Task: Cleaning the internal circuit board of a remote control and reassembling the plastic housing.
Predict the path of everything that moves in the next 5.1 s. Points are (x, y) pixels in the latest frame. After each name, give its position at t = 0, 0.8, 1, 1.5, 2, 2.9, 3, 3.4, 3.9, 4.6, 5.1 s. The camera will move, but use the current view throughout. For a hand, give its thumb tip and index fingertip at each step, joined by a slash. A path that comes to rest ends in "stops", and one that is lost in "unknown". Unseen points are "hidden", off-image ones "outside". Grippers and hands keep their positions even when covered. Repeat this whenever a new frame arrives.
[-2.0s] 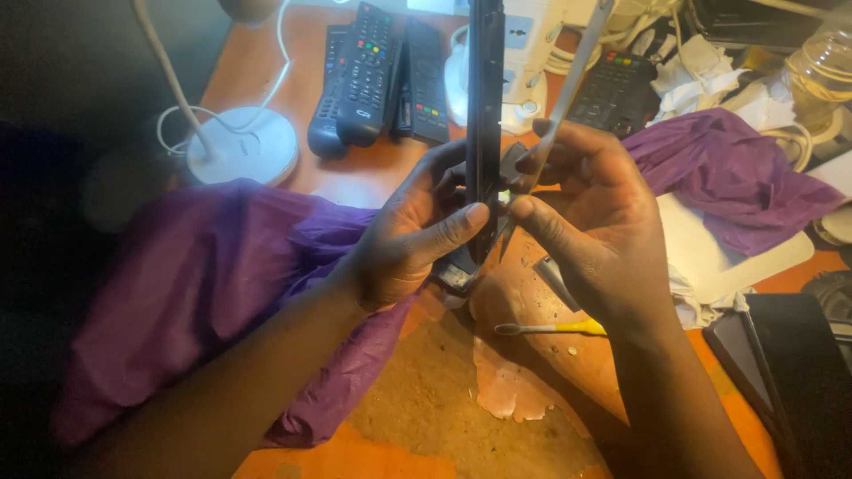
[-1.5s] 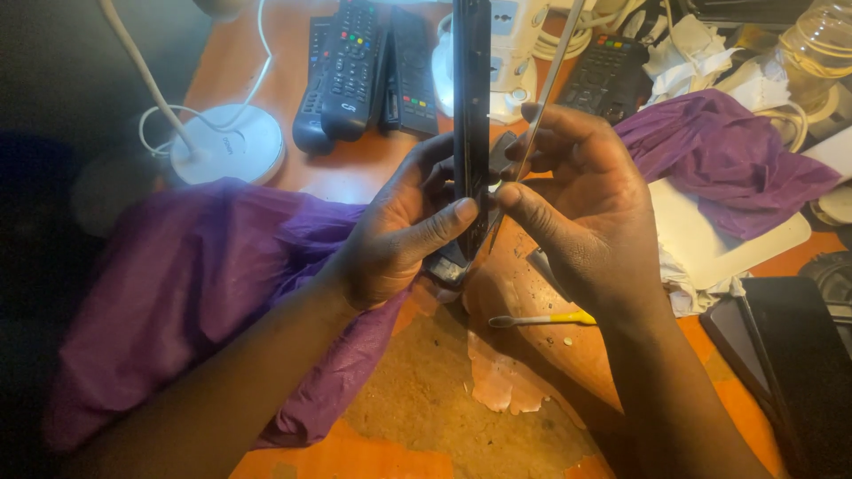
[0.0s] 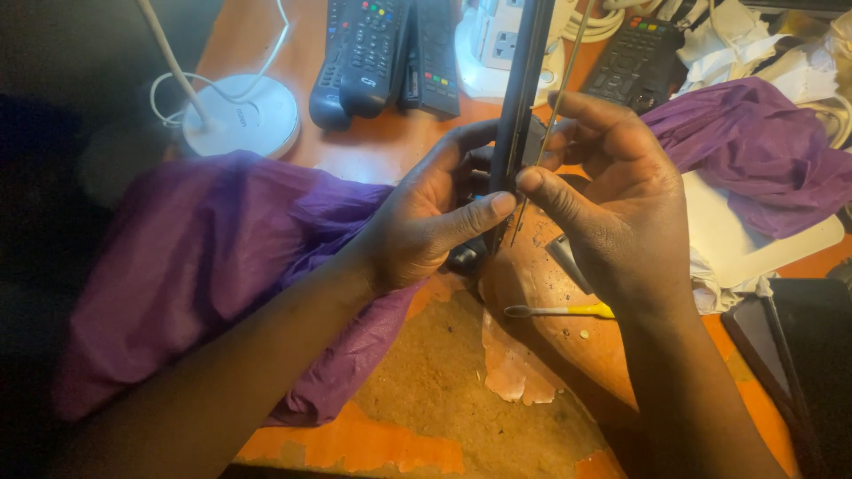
black remote back housing: (519, 106) (520, 101) (532, 99) (478, 106) (488, 92) (484, 74) (487, 77) (492, 66) (462, 114) (457, 154) (457, 203)
green circuit board: (556, 106) (544, 96) (555, 94) (510, 80) hidden hidden hidden hidden hidden hidden (413, 158)
left hand: (506, 201)/(522, 131) (517, 221)/(517, 145) (515, 226)/(511, 145) (513, 214)/(472, 153) (497, 187)/(469, 174) (457, 176)/(470, 108) (446, 187)/(473, 105) (455, 180)/(475, 123) (479, 193)/(464, 92) (483, 210)/(487, 170) (501, 201)/(497, 157)
right hand: (524, 179)/(561, 102) (519, 183)/(525, 108) (521, 181)/(522, 116) (518, 177)/(511, 173) (521, 178)/(494, 149) (488, 214)/(468, 182) (487, 211)/(466, 176) (500, 204)/(469, 178) (520, 184)/(485, 191) (512, 239)/(530, 169) (508, 232)/(510, 177)

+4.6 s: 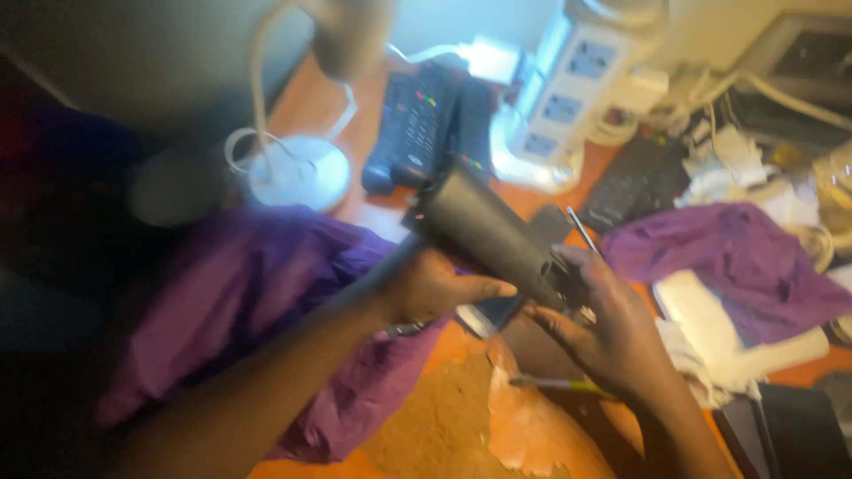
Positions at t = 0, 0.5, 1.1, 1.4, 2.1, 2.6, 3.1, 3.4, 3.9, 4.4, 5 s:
black remote back housing: (490, 237) (486, 280) (478, 253) (484, 246) (481, 248) (478, 252) (480, 258) (482, 254) (481, 249) stops
green circuit board: hidden (453, 236) hidden hidden hidden hidden hidden hidden (426, 281) stops
left hand: (509, 291)/(515, 255) (527, 287)/(527, 250) (521, 280)/(522, 251) (514, 285)/(523, 265) (533, 279)/(538, 240) (535, 282)/(535, 237) (539, 282)/(536, 238) (544, 282)/(547, 245) (509, 293)/(504, 275) (513, 293)/(510, 271) (514, 292)/(517, 266)
right hand: (529, 315)/(551, 257) (526, 309)/(533, 261) (531, 306)/(542, 250) (532, 305)/(544, 250) (530, 303)/(545, 251) (534, 302)/(551, 249) (540, 295)/(559, 243) stops

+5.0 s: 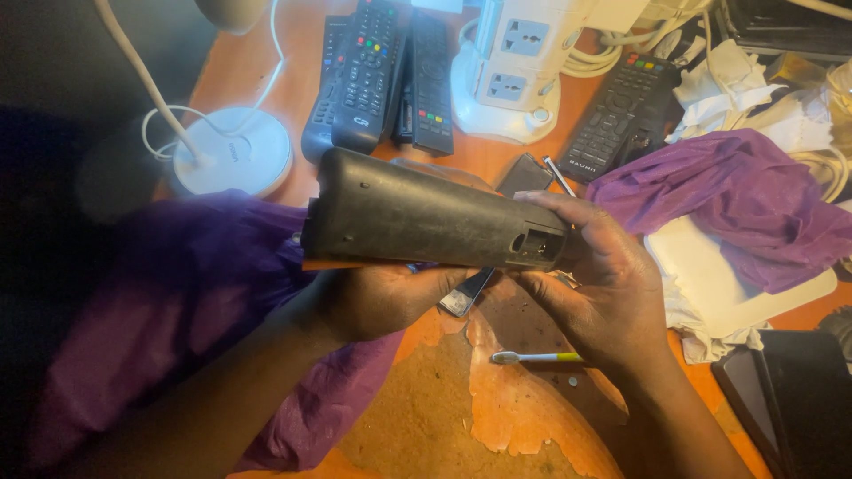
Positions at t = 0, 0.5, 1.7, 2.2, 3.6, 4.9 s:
black remote back housing: (433, 220) (432, 220) (428, 223) (420, 223) (459, 169) (527, 251)
green circuit board: (366, 265) (367, 268) (367, 268) hidden (448, 174) (524, 247)
left hand: (477, 268)/(477, 238) (478, 269)/(480, 227) (477, 271)/(483, 242) (485, 272)/(479, 202) (455, 208)/(463, 182) (505, 281)/(496, 274)
right hand: (510, 267)/(531, 203) (509, 266)/(530, 202) (506, 266)/(527, 204) (500, 272)/(516, 215) (504, 267)/(486, 269) (554, 239)/(541, 255)

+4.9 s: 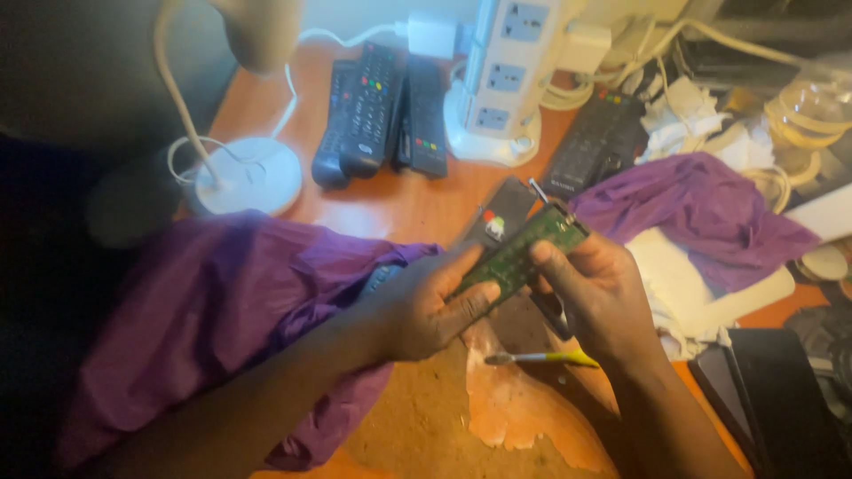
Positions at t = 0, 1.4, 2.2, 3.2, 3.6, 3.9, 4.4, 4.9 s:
black remote back housing: (516, 263) (447, 266) (433, 236) (454, 267) (455, 263) (457, 260) (446, 247) (424, 232)
green circuit board: (514, 259) (443, 263) (434, 230) (448, 267) hidden hidden hidden hidden
black remote front cover with keypad: (495, 226) (498, 245) (525, 239) (477, 245) (468, 254) (465, 254) (446, 244) (423, 227)
left hand: (497, 288)/(490, 284) (464, 268)/(470, 242) (442, 228)/(448, 210) (469, 269)/(472, 218) (458, 283)/(466, 230) (460, 270)/(464, 234) (446, 229)/(455, 210) (412, 197)/(430, 187)
right hand: (539, 252)/(529, 267) (470, 291)/(500, 262) (542, 268)/(541, 236) (494, 285)/(488, 233) (464, 312)/(479, 242) (461, 317)/(472, 246) (450, 351)/(458, 248) (478, 297)/(467, 313)

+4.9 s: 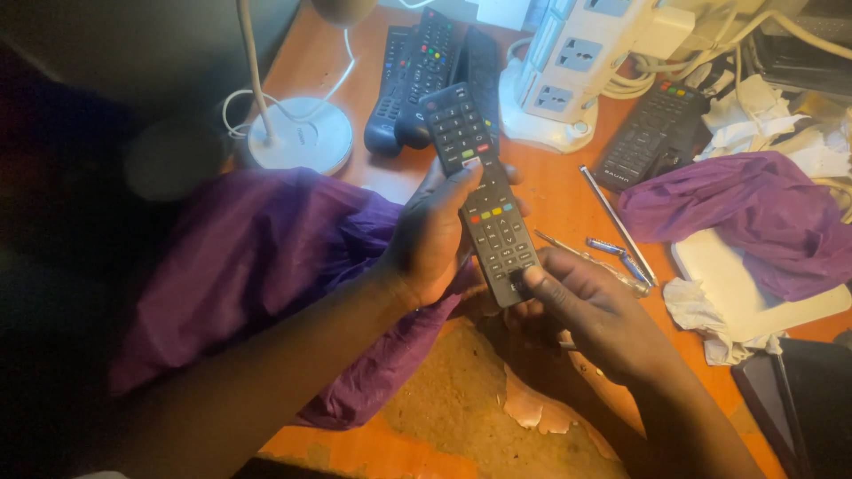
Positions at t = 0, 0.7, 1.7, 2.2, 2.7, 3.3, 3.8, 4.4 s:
black remote back housing: (482, 202) (498, 204) (561, 280) (558, 282) (548, 280) (556, 297) (560, 263) (510, 213)
black remote front cover with keypad: (481, 198) (491, 204) (560, 277) (557, 279) (547, 277) (556, 296) (560, 260) (499, 201)
left hand: (477, 164)/(492, 157) (485, 171)/(522, 226) (580, 270)/(550, 295) (584, 281)/(551, 312) (589, 269)/(550, 292) (568, 335)/(528, 309) (582, 319)/(551, 282) (512, 224)/(557, 235)
right hand: (530, 275)/(514, 290) (490, 311)/(498, 330) (648, 244)/(613, 305) (682, 242)/(598, 273) (649, 226)/(607, 274) (647, 213)/(633, 257) (568, 255)/(564, 311) (569, 234)/(567, 283)

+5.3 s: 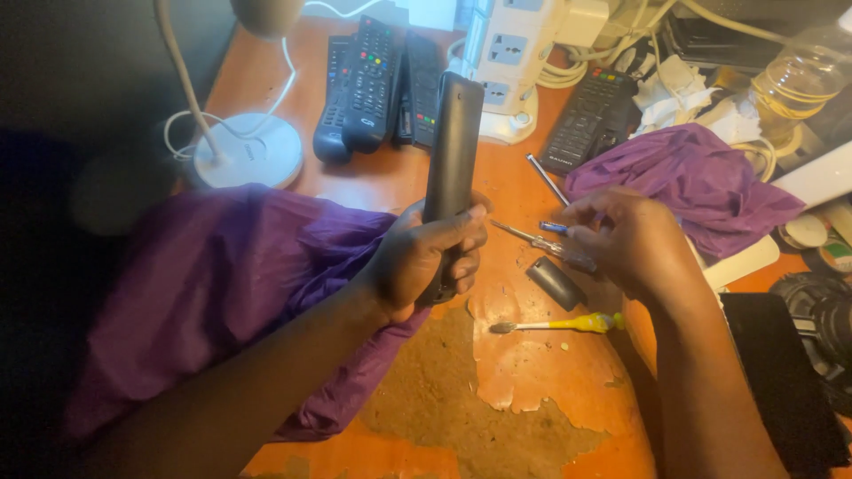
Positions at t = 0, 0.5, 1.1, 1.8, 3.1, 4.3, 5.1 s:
black remote back housing: (451, 186) (443, 191) (445, 200) (443, 195) (458, 199) (454, 195) (457, 203)
blue AAA battery: (555, 228) (572, 197) (516, 239) (475, 261) (476, 268) (469, 268) hidden
blue AAA battery: hidden (588, 248) (588, 248) (588, 248) (589, 229) (544, 225) (473, 261)
left hand: (479, 207)/(485, 209) (448, 173)/(486, 203) (447, 178)/(486, 206) (454, 185)/(487, 200) (470, 188)/(503, 199) (458, 183)/(503, 198) (465, 193)/(491, 215)
right hand: (581, 232)/(563, 218) (575, 204)/(579, 196) (525, 234)/(518, 218) (478, 274)/(496, 275) (551, 229)/(561, 225) (551, 233)/(544, 227) (475, 274)/(482, 259)

